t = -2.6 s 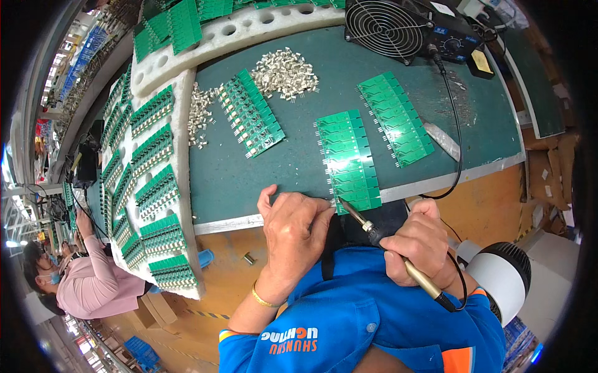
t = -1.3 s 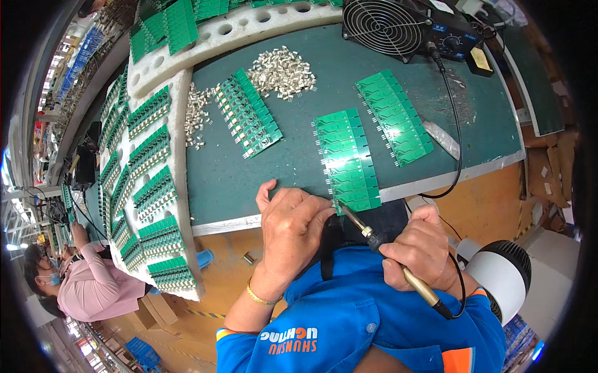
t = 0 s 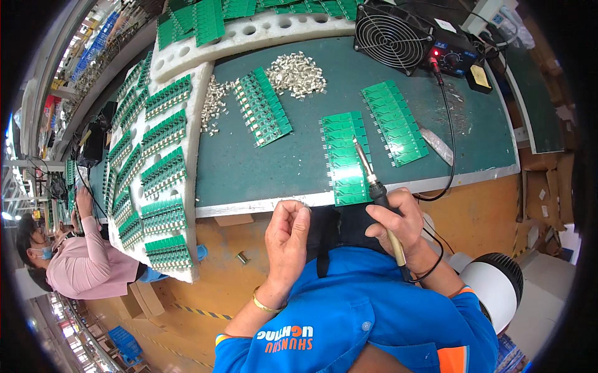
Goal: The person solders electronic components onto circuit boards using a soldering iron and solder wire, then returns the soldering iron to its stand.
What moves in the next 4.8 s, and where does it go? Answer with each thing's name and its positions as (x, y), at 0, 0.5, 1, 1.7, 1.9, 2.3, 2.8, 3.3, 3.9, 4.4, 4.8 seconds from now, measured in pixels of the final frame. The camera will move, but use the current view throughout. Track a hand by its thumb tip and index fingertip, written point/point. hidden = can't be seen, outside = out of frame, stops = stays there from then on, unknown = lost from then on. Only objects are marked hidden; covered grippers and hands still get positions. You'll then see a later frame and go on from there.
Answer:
soldering iron: (381, 200) (375, 194) (376, 194) (395, 226) (395, 235) (392, 236) (393, 236) (391, 238) (391, 239) (391, 240) (398, 238)
short piece of solder wire: hidden (309, 200) (322, 195) (325, 193) (325, 193) (325, 194) (326, 193) (327, 193) (325, 194) stops
left hand: (306, 210)/(305, 212) (309, 208)/(314, 198) (327, 197)/(333, 194) (337, 205)/(337, 202) (336, 203)/(335, 201) (336, 204)/(337, 203) (336, 204)/(337, 202) (337, 205)/(338, 204) stops
right hand: (361, 229)/(369, 209) (360, 209)/(365, 202) (368, 204)/(366, 200) (405, 257)/(395, 228) (402, 253)/(392, 235) (398, 248)/(390, 236) (398, 247)/(392, 237) (396, 249)/(390, 240) (396, 248)/(391, 239) (398, 247)/(392, 240) (402, 246)/(397, 239)

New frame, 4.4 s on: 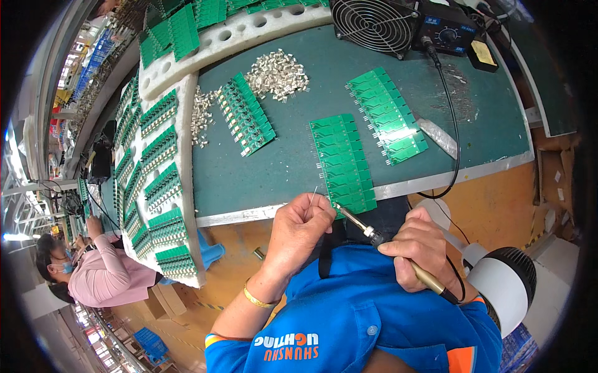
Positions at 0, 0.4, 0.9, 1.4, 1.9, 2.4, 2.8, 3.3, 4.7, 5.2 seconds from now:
soldering iron: (386, 246) (392, 245) (387, 243) (387, 243) (408, 241) (399, 243) (398, 245) (389, 242) (383, 248) (383, 249)
short piece of solder wire: (313, 196) (314, 196) (314, 196) (315, 196) (315, 196) (319, 204) (322, 212) (329, 207) stops
left hand: (331, 214)/(332, 211) (331, 213)/(331, 211) (330, 213)/(332, 210) (331, 214)/(333, 210) (332, 212)/(333, 209) (326, 218)/(317, 215) (317, 217)/(317, 218) (322, 212)/(320, 211) stops
right hand: (395, 253)/(385, 248) (399, 252)/(391, 246) (393, 251)/(385, 246) (395, 251)/(386, 246) (412, 251)/(405, 245) (403, 260)/(398, 243) (398, 263)/(401, 245) (390, 251)/(391, 240) (382, 260)/(385, 247) (382, 261)/(385, 248)

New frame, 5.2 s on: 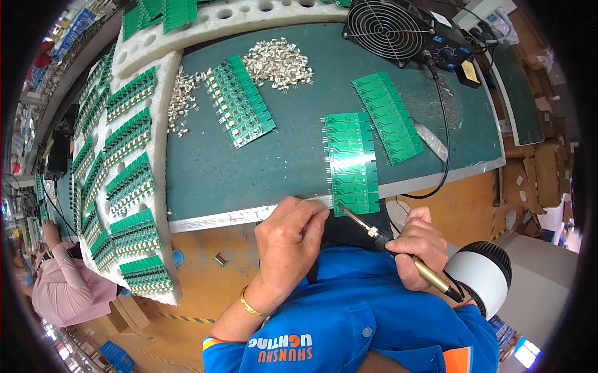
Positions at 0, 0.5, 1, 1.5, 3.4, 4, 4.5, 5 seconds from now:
soldering iron: (391, 246) (394, 247) (393, 221) (381, 195) (400, 193) (389, 194) (386, 195) (385, 198)
green circuit board panel: (351, 164) (351, 164) (351, 164) (352, 164) (374, 158) (359, 160) (356, 162) (351, 164)
short piece of solder wire: (330, 209) (328, 211) (311, 218) (318, 215) hidden hidden hidden hidden
left hand: (322, 214)/(321, 209) (320, 214)/(317, 211) (315, 222)/(307, 225) (332, 222)/(330, 208) (376, 217)/(364, 194) (366, 217)/(350, 184) (359, 217)/(345, 184) (360, 222)/(345, 190)
right hand: (391, 257)/(391, 246) (395, 256)/(395, 246) (380, 255)/(384, 228) (365, 210)/(373, 203) (366, 211)/(392, 201) (359, 210)/(382, 203) (358, 208)/(379, 204) (356, 211)/(376, 208)

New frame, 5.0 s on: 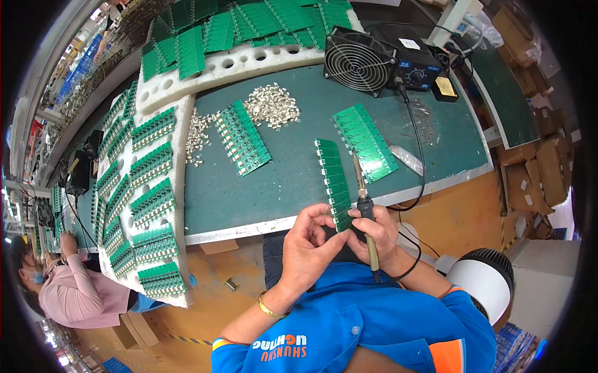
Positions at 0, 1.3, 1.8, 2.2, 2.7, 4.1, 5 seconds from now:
soldering iron: (366, 212) (359, 219) (356, 223) (361, 222) stops
green circuit board panel: (334, 185) (324, 193) (325, 196) (326, 200) (325, 200) hidden (326, 200)
left hand: (345, 234)/(331, 207) (304, 200)/(300, 192) (306, 197)/(307, 193) (306, 201)/(307, 195) (305, 203)/(304, 198) unknown
right hand: (344, 226)/(356, 220) (347, 231)/(349, 228) (340, 252)/(346, 233) (363, 252)/(359, 226) (370, 238)/(363, 224) (369, 238)/(361, 224) (365, 237)/(360, 226)

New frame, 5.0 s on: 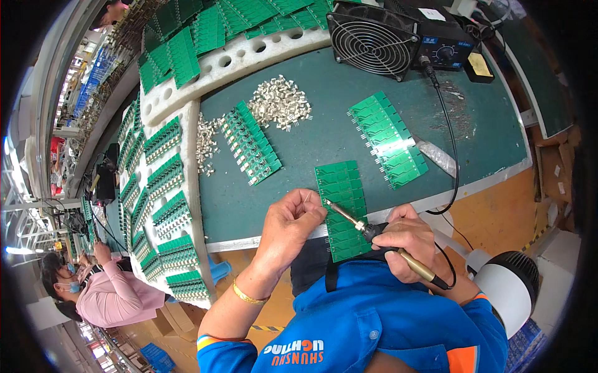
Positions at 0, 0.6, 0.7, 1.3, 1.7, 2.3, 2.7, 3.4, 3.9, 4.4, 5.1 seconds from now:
soldering iron: (380, 239) (395, 235) (397, 233) (385, 224) (385, 229) (392, 232) (387, 227) (384, 220) (382, 216) stops
left hand: (324, 209)/(321, 210) (320, 208)/(318, 210) (320, 208)/(318, 208) (315, 206)/(315, 204) (317, 212)/(315, 204) (277, 215)/(281, 213) (306, 217)/(302, 214) (312, 211)/(310, 208) stops
right hand: (385, 252)/(379, 240) (401, 251)/(396, 236) (404, 252)/(399, 235) (385, 257)/(382, 231) (394, 258)/(388, 227) (395, 249)/(395, 235) (391, 241)/(390, 230) unknown

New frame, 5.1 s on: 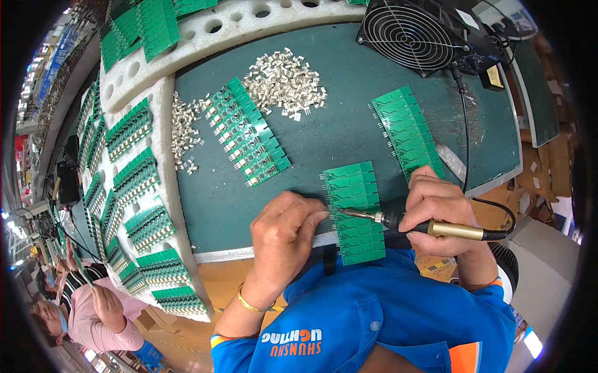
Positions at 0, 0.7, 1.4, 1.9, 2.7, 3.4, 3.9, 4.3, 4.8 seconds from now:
soldering iron: (404, 223) (412, 217) (411, 211) (409, 207) (393, 198) (387, 197) (380, 191) (413, 186) (389, 154)
short piece of solder wire: (329, 212) (306, 209) (325, 208) (325, 205) (304, 230) (333, 254) hidden hidden hidden
left hand: (316, 211)/(316, 208) (302, 209)/(297, 212) (314, 209)/(310, 211) (315, 209)/(311, 209) (313, 220)/(304, 217) (355, 260)/(351, 242) (345, 247)/(349, 234) (345, 261)/(347, 245) (345, 267)/(348, 248)
right hand: (409, 234)/(409, 228) (419, 229)/(420, 214) (419, 216)/(417, 204) (422, 210)/(415, 199) (416, 243)/(391, 201) (367, 225)/(375, 209) (364, 208)/(373, 202) (376, 212)/(392, 205) (366, 188)/(378, 169)

